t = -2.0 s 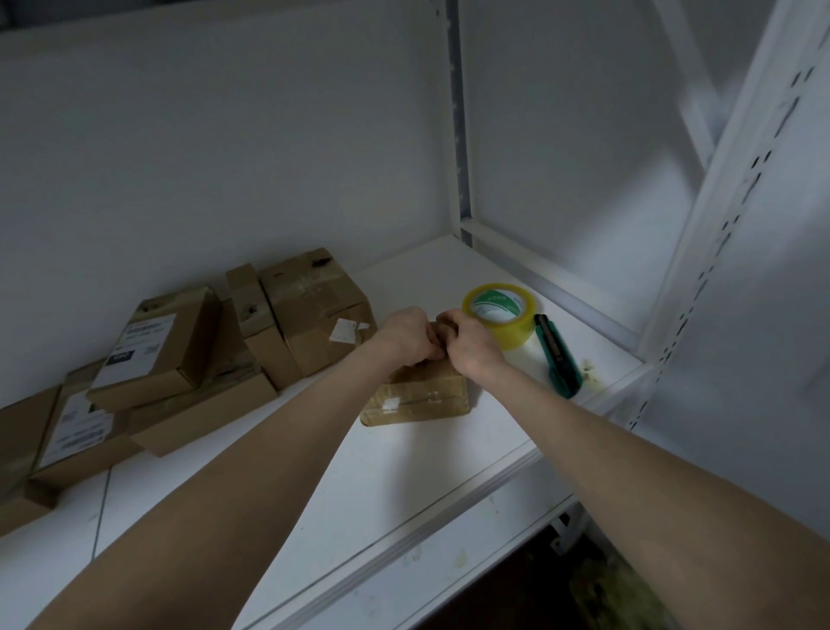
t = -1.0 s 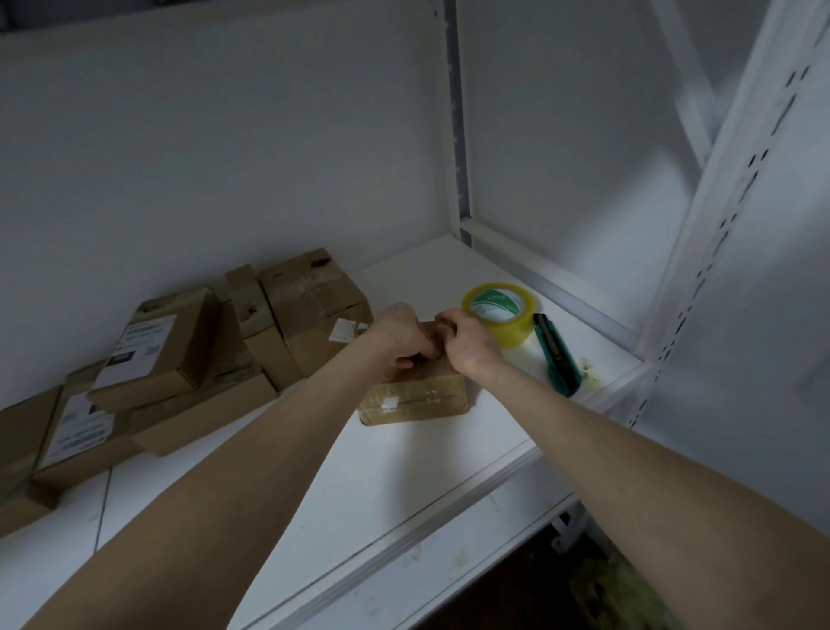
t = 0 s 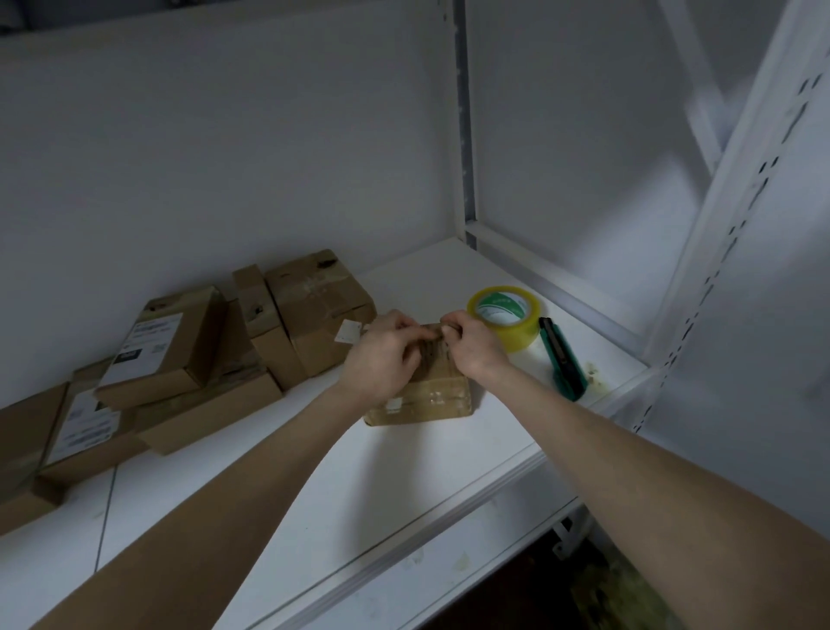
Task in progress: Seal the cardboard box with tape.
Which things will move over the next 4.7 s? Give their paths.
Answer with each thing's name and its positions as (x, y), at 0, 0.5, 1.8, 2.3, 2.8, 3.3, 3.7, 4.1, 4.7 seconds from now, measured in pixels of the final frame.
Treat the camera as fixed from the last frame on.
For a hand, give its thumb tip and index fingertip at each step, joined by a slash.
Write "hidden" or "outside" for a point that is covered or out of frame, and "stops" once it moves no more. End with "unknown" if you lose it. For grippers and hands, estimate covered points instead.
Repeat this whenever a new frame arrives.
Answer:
small brown cardboard box: (423, 381) (415, 372) (415, 363) (408, 367) stops
yellow tape roll: (504, 316) (504, 316) (475, 284) (446, 292) (438, 297) (441, 297) (435, 297) (430, 294) (438, 286)
left hand: (416, 345)/(431, 334) (386, 327)/(367, 303) (427, 383)/(399, 314) (410, 279)/(386, 256) (397, 274)/(403, 279) (402, 286)/(403, 283) (389, 285)/(393, 283) (379, 283)/(387, 283) (392, 262)/(394, 267)
right hand: (446, 324)/(441, 319) (443, 318)/(451, 310) (475, 296)/(477, 275) (439, 289)/(438, 275) (427, 293)/(425, 291) (433, 289)/(430, 289) (425, 287)/(425, 283) (421, 288)/(421, 284) (428, 282)/(430, 282)

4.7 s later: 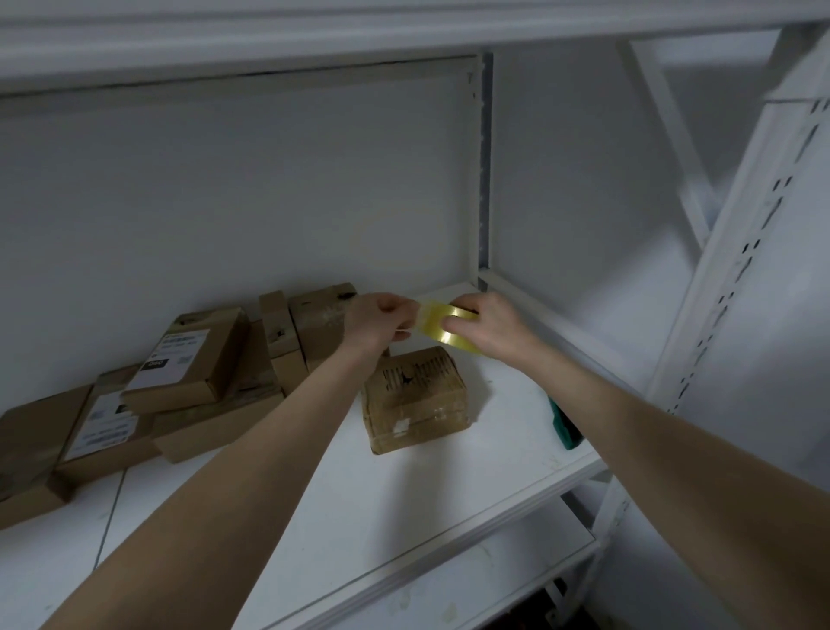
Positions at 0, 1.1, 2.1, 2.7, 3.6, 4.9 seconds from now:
small brown cardboard box: (415, 399) (456, 356) (455, 328) stops
yellow tape roll: (450, 326) (507, 316) (437, 369) (488, 385) (477, 383) (471, 401)
green utility knife: (564, 423) (564, 423) (564, 423) (564, 423) (564, 423) (532, 369)
left hand: (410, 300)/(411, 305) (455, 368)/(445, 335) (394, 329)/(395, 345) (352, 346)/(357, 355) (354, 370)/(353, 377) (358, 407)/(360, 412)
right hand: (441, 321)/(442, 321) (505, 304)/(508, 308) (434, 351)/(435, 356) (440, 374)/(473, 380) (447, 380)/(462, 361) (523, 371)/(522, 366)

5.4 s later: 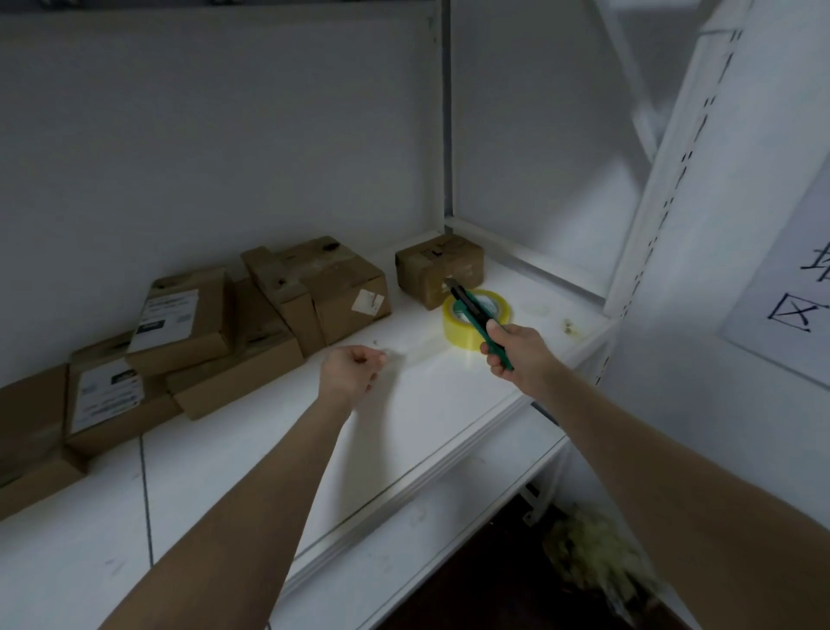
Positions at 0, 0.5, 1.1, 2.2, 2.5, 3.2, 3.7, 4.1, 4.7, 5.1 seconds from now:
yellow tape roll: (476, 318) (476, 318) (476, 318) (476, 318) (476, 318) (476, 318) (476, 318) (476, 318) (502, 290) (505, 287)
green utility knife: (481, 325) (501, 333) (481, 309) (507, 373) (483, 365) (465, 363) (489, 376) (491, 347) (523, 324) (508, 316)
strip of clear tape: hidden hidden hidden hidden hidden (411, 366) (408, 359) (409, 348) (433, 344) (438, 339)
left hand: (384, 355)/(384, 360) (382, 354)/(384, 360) (383, 353)/(384, 358) (373, 368)/(376, 372) (378, 370)/(382, 375) (387, 363)/(390, 368) (383, 358)/(386, 363) (391, 342)/(396, 345) (423, 333)/(427, 336) (430, 329)/(435, 332)
right hand: (487, 324)/(478, 333) (499, 329)/(490, 338) (465, 327)/(470, 312) (493, 374)/(481, 345) (483, 368)/(467, 341) (459, 361)/(465, 356) (460, 351)/(440, 330) (478, 334)/(484, 322) (499, 312)/(513, 296) (497, 312)/(512, 295)

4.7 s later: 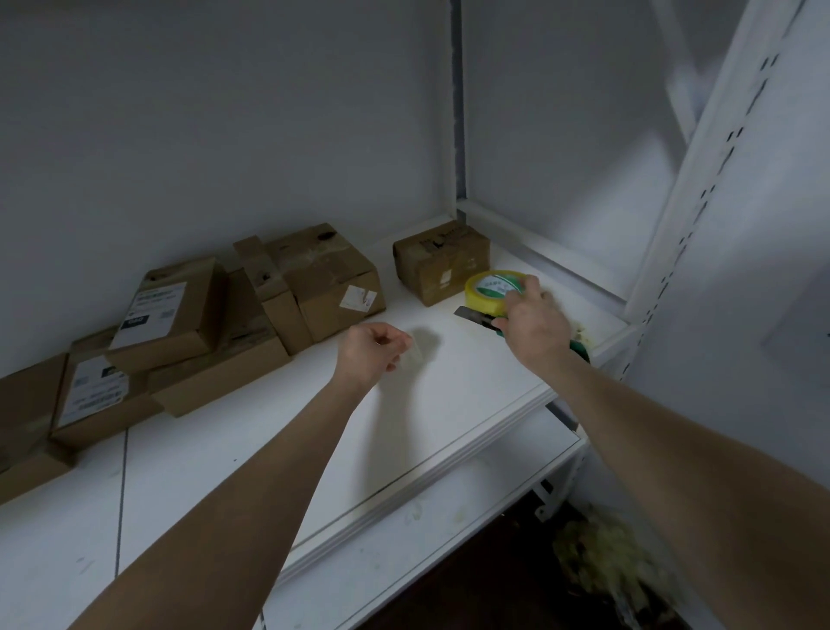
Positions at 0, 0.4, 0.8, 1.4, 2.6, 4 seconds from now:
yellow tape roll: (498, 292) (505, 286) (530, 280) (536, 281) (534, 287) (534, 287)
green utility knife: (519, 333) (503, 323) (516, 321) (522, 340) (514, 344) (504, 348)
strip of clear tape: (416, 351) (423, 346) (421, 335) (430, 333) (443, 295) (446, 287)
left hand: (407, 339)/(410, 342) (415, 334)/(419, 338) (414, 325)/(418, 327) (425, 320)/(428, 324) (438, 287)/(439, 296) (442, 280)/(442, 289)
right hand: (496, 315)/(515, 297) (496, 315)/(515, 295) (523, 321)/(531, 301) (517, 321)/(528, 301) (534, 307)/(529, 313) (490, 328)/(513, 323)

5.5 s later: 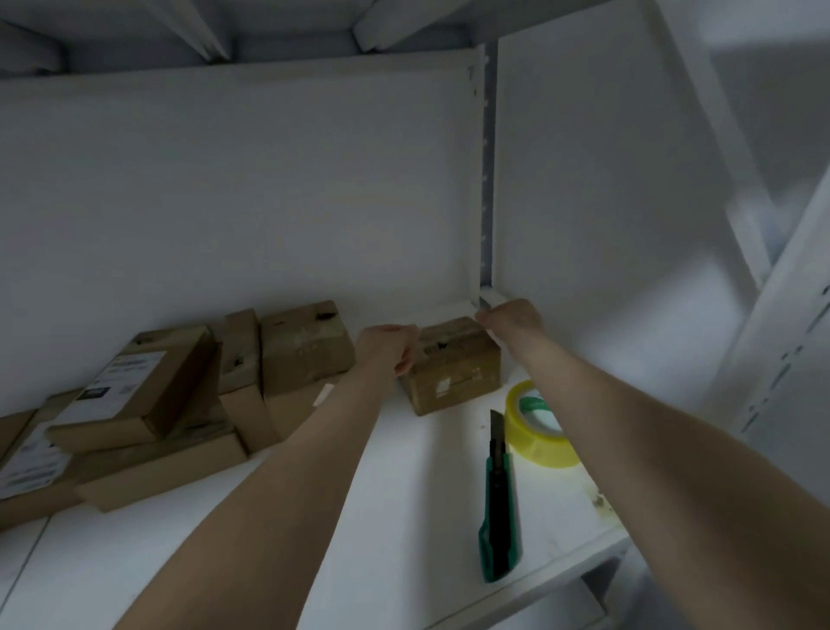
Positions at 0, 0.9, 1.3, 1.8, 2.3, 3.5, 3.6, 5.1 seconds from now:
small brown cardboard box: (450, 364) (402, 412) (381, 468) (348, 487) (339, 458) (315, 502) stops
strip of clear tape: (447, 323) (404, 369) (384, 411) (353, 427) (338, 403) (342, 455) (342, 456) hidden
left hand: (415, 332)/(412, 337) (365, 376)/(356, 386) (331, 420)/(325, 435) (298, 437)/(301, 440) (295, 408)/(295, 422) (299, 443)/(291, 425) (298, 444)/(287, 426) (330, 519)/(303, 437)
right hand: (476, 310)/(491, 317) (439, 364)/(449, 379) (433, 404)/(451, 414) (394, 424)/(411, 431) (374, 400)/(391, 420) (384, 439)/(406, 445) (383, 441)/(406, 444) (327, 524)/(381, 429)

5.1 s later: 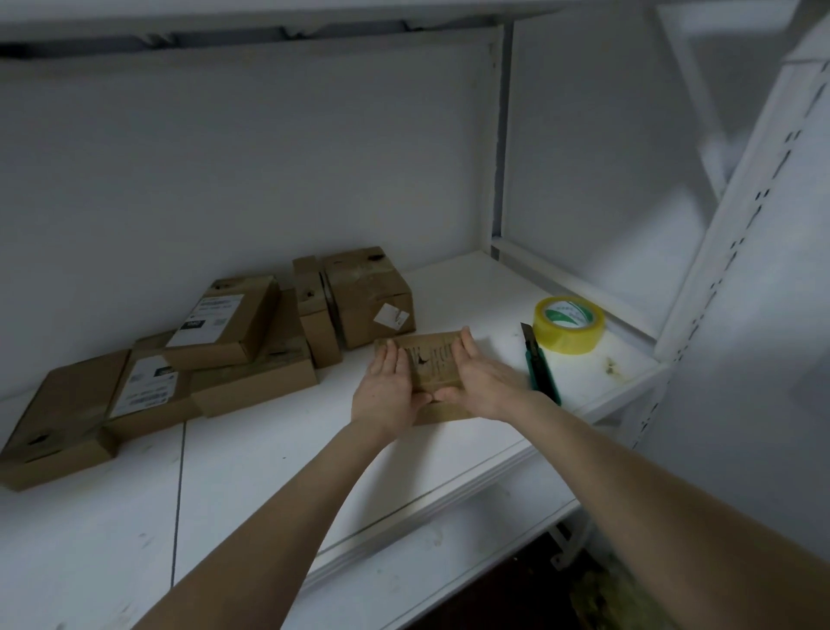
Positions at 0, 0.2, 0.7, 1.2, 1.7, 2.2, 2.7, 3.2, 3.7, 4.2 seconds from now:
small brown cardboard box: (427, 374) (427, 374) (427, 374) (427, 374) (427, 374) (427, 374) (427, 374) (427, 374) (431, 369) (456, 353)
left hand: (432, 386)/(399, 337) (430, 392)/(401, 325) (435, 390)/(424, 338) (423, 394)/(381, 336) (445, 381)/(430, 331) (427, 382)/(392, 333) (449, 387)/(428, 331) (433, 393)/(398, 332) (404, 356)/(385, 336) (464, 366)/(465, 324)
right hand: (431, 390)/(456, 328) (428, 402)/(451, 319) (425, 390)/(432, 338) (438, 391)/(465, 324) (433, 381)/(433, 331) (440, 380)/(462, 321) (434, 383)/(433, 331) (441, 391)/(452, 323) (463, 342)/(461, 348) (568, 337)/(569, 313)

